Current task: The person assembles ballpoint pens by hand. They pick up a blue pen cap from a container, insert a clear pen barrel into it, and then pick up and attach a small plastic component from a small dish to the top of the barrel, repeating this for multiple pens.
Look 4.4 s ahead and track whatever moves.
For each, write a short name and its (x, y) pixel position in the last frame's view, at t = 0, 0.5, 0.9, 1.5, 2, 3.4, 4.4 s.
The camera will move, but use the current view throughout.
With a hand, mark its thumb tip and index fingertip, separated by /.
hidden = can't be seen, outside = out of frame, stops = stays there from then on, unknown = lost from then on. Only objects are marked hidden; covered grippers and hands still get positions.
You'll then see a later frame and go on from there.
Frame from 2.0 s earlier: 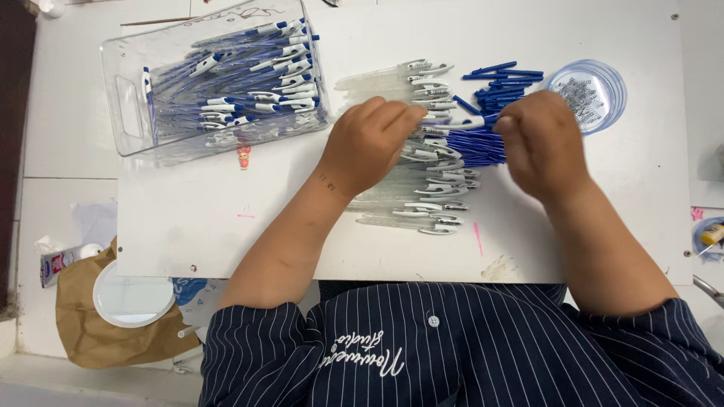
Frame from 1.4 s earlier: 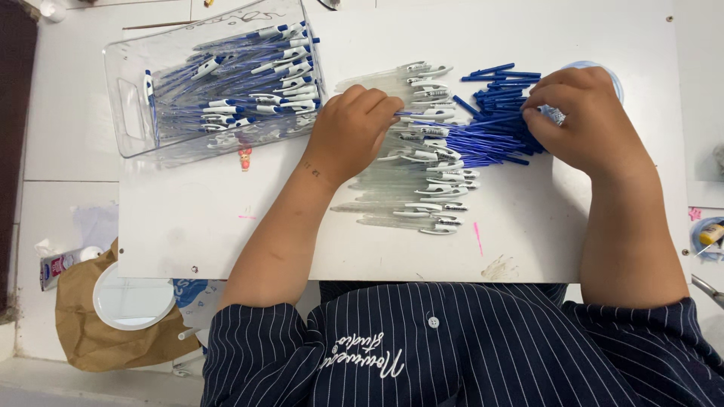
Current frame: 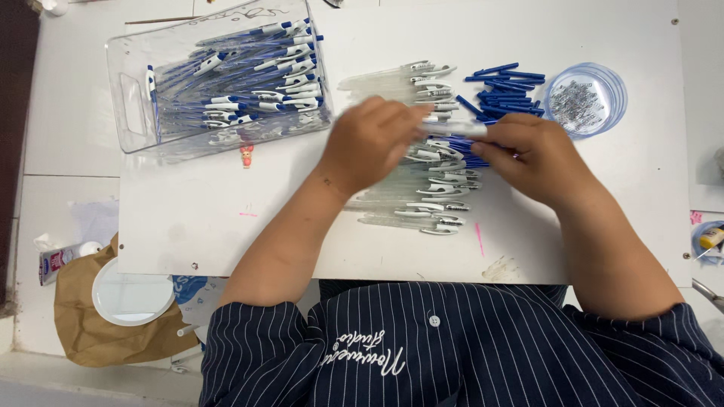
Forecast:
clear pen barrel with white clip: (432, 128) (430, 129) (455, 161) hidden hidden hidden hidden
clear pen barrel with white clip: hidden hidden hidden hidden hidden (387, 137) (445, 128)
left hand: (421, 128)/(427, 113) (406, 129)/(413, 134) (439, 157)/(443, 153) (414, 122)/(390, 99) (332, 76)/(290, 120) (448, 157)/(466, 110) (425, 135)/(417, 137)
right hand: (481, 148)/(476, 135) (478, 145)/(480, 128) (466, 156)/(464, 149) (575, 95)/(582, 89) (578, 75)/(585, 92) (462, 162)/(464, 134) (513, 119)/(514, 133)

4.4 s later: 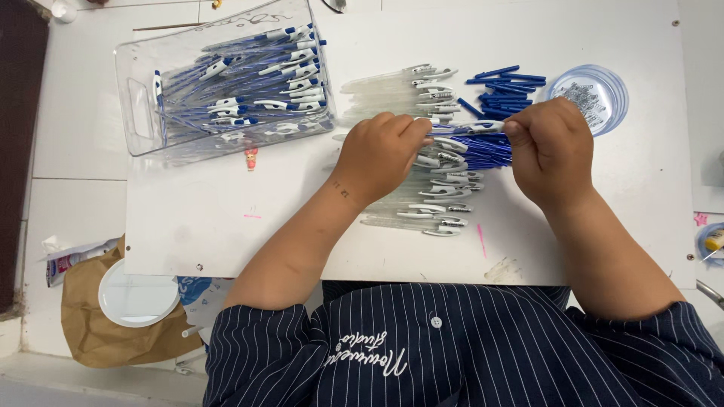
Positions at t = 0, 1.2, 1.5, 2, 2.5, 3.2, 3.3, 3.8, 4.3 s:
clear pen barrel with white clip: (447, 129) (419, 110) (425, 114) (413, 106) (436, 112) (439, 119) (443, 127) (464, 154) hidden
thin blue ink refill: hidden hidden (505, 116) (548, 97) (513, 108) (489, 126) hidden hidden hidden
left hand: (426, 137)/(419, 138) (400, 116)/(407, 112) (404, 122)/(411, 116) (394, 115)/(401, 110) (420, 131)/(428, 114) (412, 132)/(417, 133) (419, 139)/(423, 142) (438, 158)/(446, 151) (384, 143)/(411, 124)
right hand: (515, 120)/(515, 134) (533, 107)/(534, 92) (526, 116)/(515, 108) (578, 95)/(581, 99) (538, 111)/(537, 114) (497, 132)/(499, 118) (491, 137)/(490, 114) (462, 158)/(457, 152) (597, 87)/(595, 89)

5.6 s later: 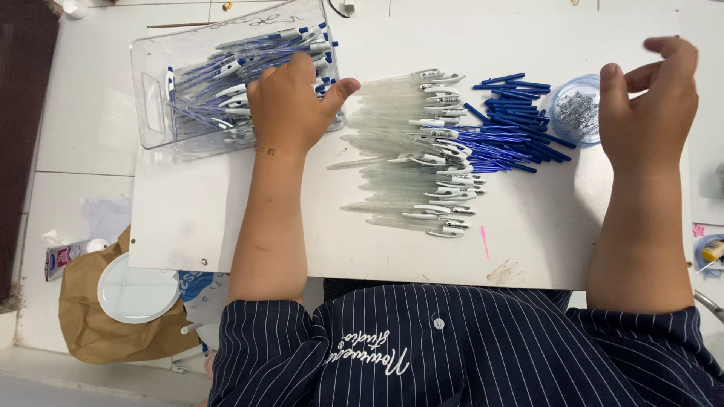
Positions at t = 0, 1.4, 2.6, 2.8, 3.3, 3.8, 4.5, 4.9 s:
clear pen barrel with white clip: hidden (450, 134) (422, 119) (432, 123) (430, 130) (403, 96) (418, 123) (433, 135)
thin blue ink refill: hidden hidden hidden hidden (481, 137) (528, 95) (516, 118) (486, 134)
left hand: (358, 82)/(309, 87) (432, 136)/(446, 123) (406, 123)/(414, 118) (410, 125)/(425, 121) (423, 120)/(443, 116) (390, 95)/(406, 89) (407, 119)/(408, 125) (422, 129)/(419, 134)
right hand: (614, 70)/(648, 48) (511, 128)/(504, 123) (545, 120)/(557, 141) (542, 106)/(544, 111) (490, 137)/(485, 131) (579, 99)/(565, 108) (558, 114)/(553, 117) (510, 136)/(510, 134)

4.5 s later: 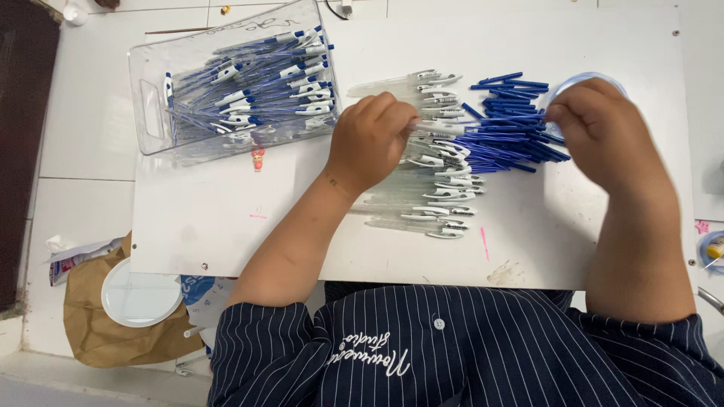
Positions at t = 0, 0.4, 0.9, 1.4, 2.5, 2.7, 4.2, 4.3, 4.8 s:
clear pen barrel with white clip: (416, 124) (431, 135) (452, 165) hidden hidden hidden hidden hidden hidden
clear pen barrel with white clip: hidden hidden hidden hidden hidden hidden (418, 157) (427, 151) (438, 143)
blue pen plunger: hidden hidden hidden hidden hidden hidden (465, 160) (477, 149) (483, 144)
thin blue ink refill: (515, 118) (485, 134) hidden hidden hidden hidden hidden hidden hidden
left hand: (405, 120)/(406, 127) (421, 130)/(418, 136) (452, 161)/(445, 163) (433, 154)/(420, 128) (343, 82)/(308, 124) (337, 73)/(308, 107) (461, 171)/(454, 150) (453, 160)/(448, 143) (436, 148)/(441, 141)
right hand: (557, 112)/(552, 116) (509, 135)/(509, 134) (466, 162)/(461, 155) (589, 92)/(588, 95) (587, 89)/(594, 105) (608, 74)/(612, 90) (463, 164)/(461, 156) (479, 152)/(475, 145) (491, 145)/(482, 148)

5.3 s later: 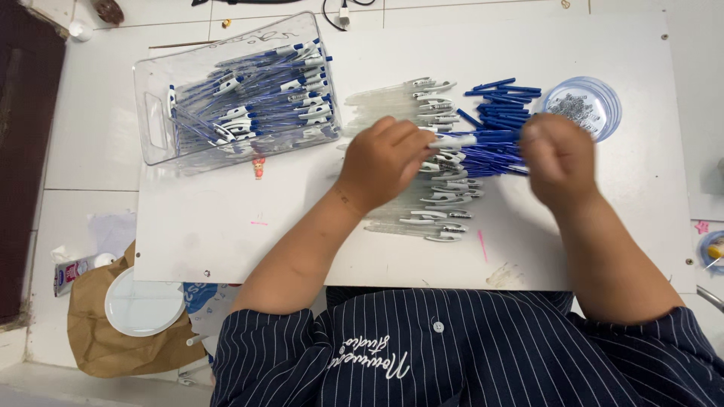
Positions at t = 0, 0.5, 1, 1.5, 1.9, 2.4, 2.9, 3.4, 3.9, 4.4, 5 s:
clear pen barrel with white clip: (432, 141) (415, 131) (416, 141) (408, 135) (396, 108) (417, 149) (408, 134) (407, 132) (413, 137) (417, 157) (408, 131)
thin blue ink refill: hidden hidden hidden hidden (499, 104) (453, 133) hidden hidden hidden hidden hidden
left hand: (431, 149)/(430, 144) (417, 139)/(408, 140) (427, 139)/(445, 131) (417, 127)/(438, 135) (378, 106)/(403, 92) (410, 141)/(416, 146) (395, 134)/(408, 133) (391, 132)/(406, 130) (400, 138)/(413, 134) (427, 138)/(448, 147) (397, 137)/(418, 116)
right hand: (531, 129)/(534, 159) (539, 140)/(536, 144) (474, 146)/(461, 131) (461, 160)/(457, 157) (527, 120)/(515, 111) (490, 142)/(479, 138) (496, 142)/(491, 135) (514, 131)/(501, 125) (493, 143)/(486, 128) (449, 171)/(437, 171) (530, 111)/(525, 114)

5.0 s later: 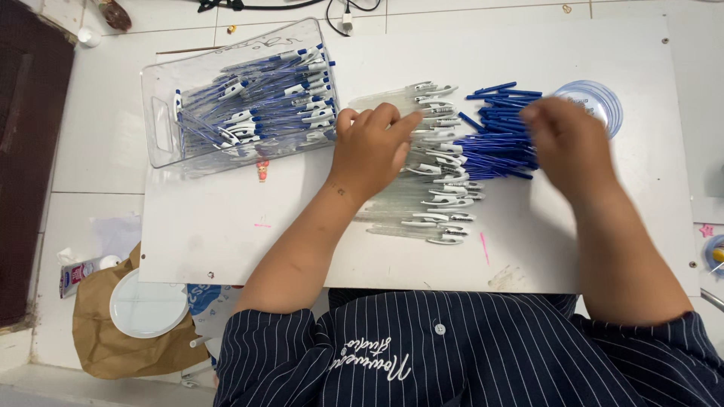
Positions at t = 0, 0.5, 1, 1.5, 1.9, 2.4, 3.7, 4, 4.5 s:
clear pen barrel with white clip: (409, 135) (405, 140) (397, 145) (397, 145) (397, 145) hidden hidden hidden hidden
clear pen barrel with white clip: hidden hidden hidden hidden hidden (397, 149) (436, 135) (408, 122) (405, 110)
blue pen plunger: hidden hidden hidden hidden hidden hidden (511, 129) (570, 97) (611, 88)
left hand: (399, 140)/(419, 119) (381, 149)/(413, 135) (350, 85)/(321, 66) (348, 98)/(307, 140) (371, 107)/(327, 97) (439, 154)/(464, 125) (414, 141)/(420, 138) (397, 125)/(398, 129) (397, 119)/(393, 124)
right hand: (531, 114)/(527, 118) (565, 101)/(567, 111) (577, 89)/(573, 105) (563, 95)/(566, 114) (589, 81)/(602, 65) (452, 176)/(453, 160) (540, 118)/(532, 144) (621, 85)/(596, 115) (669, 78)/(637, 101)

